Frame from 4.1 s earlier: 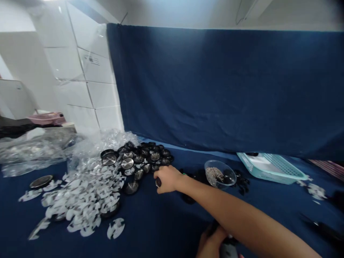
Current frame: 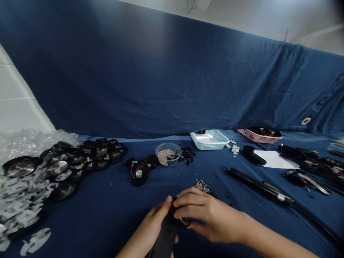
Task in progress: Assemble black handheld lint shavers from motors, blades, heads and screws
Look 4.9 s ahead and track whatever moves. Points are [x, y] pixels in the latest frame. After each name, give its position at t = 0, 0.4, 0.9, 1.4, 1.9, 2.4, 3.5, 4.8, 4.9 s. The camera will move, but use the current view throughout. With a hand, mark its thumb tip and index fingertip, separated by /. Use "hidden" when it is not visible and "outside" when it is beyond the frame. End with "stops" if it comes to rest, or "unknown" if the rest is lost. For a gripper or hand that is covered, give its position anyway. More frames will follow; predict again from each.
black lint shaver body: [167, 234] [166, 240] [167, 216] [165, 231] [166, 240] [167, 213] [158, 201] [149, 198] [143, 200]
round metal mesh shaver cap: [184, 217] [184, 218] [179, 203] [177, 211] [183, 214] [177, 203] [173, 194] hidden hidden
left hand: [170, 197]/[178, 216] [171, 197]/[180, 214] [169, 196]/[172, 198] [170, 196]/[171, 201] [171, 198]/[176, 209] [166, 197]/[168, 195] [160, 196]/[159, 189] [147, 197]/[148, 186] [141, 199]/[140, 184]
right hand: [188, 227]/[173, 219] [190, 230]/[173, 219] [179, 218]/[178, 190] [187, 222]/[171, 204] [196, 223]/[173, 223] [177, 222]/[179, 186] [166, 201]/[166, 190] [159, 192]/[152, 187] [155, 188]/[146, 188]

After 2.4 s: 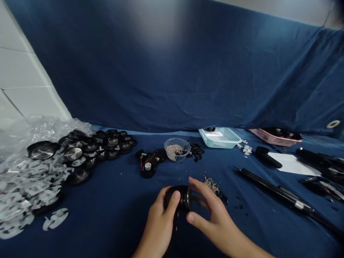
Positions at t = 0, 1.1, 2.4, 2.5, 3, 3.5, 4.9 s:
black lint shaver body: [176, 206] [168, 194] [160, 190] [154, 192] [116, 211] [116, 229] [122, 234]
round metal mesh shaver cap: [187, 199] [183, 188] hidden hidden hidden [129, 187] [152, 186]
left hand: [176, 191]/[176, 188] [170, 189]/[168, 183] [159, 190]/[158, 178] [153, 191]/[151, 176] [112, 206]/[122, 195] [103, 193]/[141, 196] [125, 207]/[138, 190]
right hand: [187, 217]/[189, 182] [176, 195]/[175, 184] [170, 186]/[162, 180] [167, 181]/[157, 180] [131, 192]/[125, 191] [120, 194]/[127, 175] [144, 199]/[148, 169]

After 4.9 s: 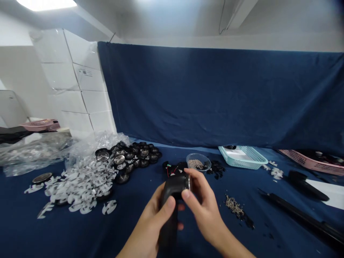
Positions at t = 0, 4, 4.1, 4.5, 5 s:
black lint shaver body: [230, 147] [245, 166] [231, 205] [200, 224] [195, 224]
right hand: [185, 191]/[184, 172] [257, 161]/[249, 144] [252, 212]/[227, 184] [241, 186]/[235, 184] [231, 197]/[227, 199]

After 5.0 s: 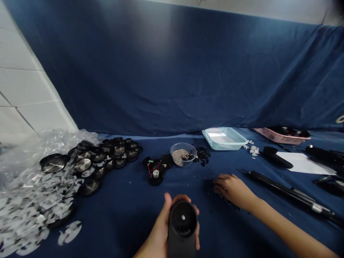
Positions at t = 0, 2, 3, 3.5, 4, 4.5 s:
black lint shaver body: [183, 233] hidden [170, 215] [169, 215] [170, 217] [169, 219]
right hand: [217, 185]/[214, 187] [71, 190]/[76, 183] [186, 207]/[182, 186] [181, 209]/[179, 185] [189, 197]/[183, 195] [189, 199]/[183, 194]

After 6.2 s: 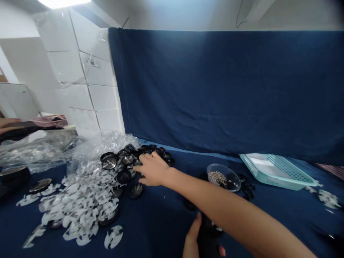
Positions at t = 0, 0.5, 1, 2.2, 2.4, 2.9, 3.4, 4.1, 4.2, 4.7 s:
black lint shaver body: [209, 240] [214, 253] outside outside outside outside outside outside outside outside
round metal mesh shaver cap: hidden [242, 218] [239, 234] [234, 231] [230, 229] [235, 231] [245, 247] [241, 248] [240, 243] [236, 242]
left hand: [213, 219]/[220, 221] [204, 212]/[225, 237] [210, 216]/[236, 257] [215, 219]/[232, 244] [214, 217]/[223, 225] [218, 221]/[217, 214] [213, 220]/outside [218, 224]/outside [218, 222]/[237, 250] [212, 218]/[229, 243]
right hand: [139, 180]/[137, 169] [245, 235]/[236, 197] outside/[226, 214] outside/[233, 205] [252, 257]/[245, 200] [240, 250]/[226, 216] outside/[229, 251] outside/[231, 214] outside/[230, 218] outside/[227, 225]

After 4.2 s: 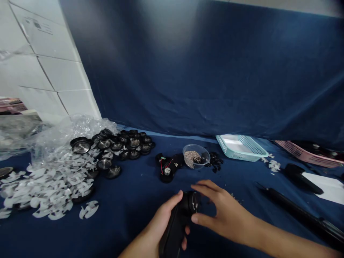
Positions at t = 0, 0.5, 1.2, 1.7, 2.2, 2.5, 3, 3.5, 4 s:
black lint shaver body: [175, 226] [174, 224] [177, 213] [182, 211] [187, 213] [194, 217] [196, 219] [211, 235] [216, 245]
round metal mesh shaver cap: [193, 203] [192, 203] [191, 199] [195, 201] [202, 209] hidden hidden hidden hidden
left hand: [180, 191]/[194, 209] [176, 188]/[190, 205] [179, 190]/[181, 190] [185, 197]/[181, 191] [191, 205]/[185, 194] [195, 212]/[188, 198] [206, 230]/[193, 197] outside/[197, 208] outside/[196, 212]
right hand: [197, 220]/[190, 186] [198, 218]/[186, 192] [199, 201]/[193, 189] [196, 211]/[191, 198] [201, 203]/[198, 202] [210, 208]/[197, 196] [210, 195]/[196, 191] [221, 187]/[203, 189] [216, 187]/[197, 191]

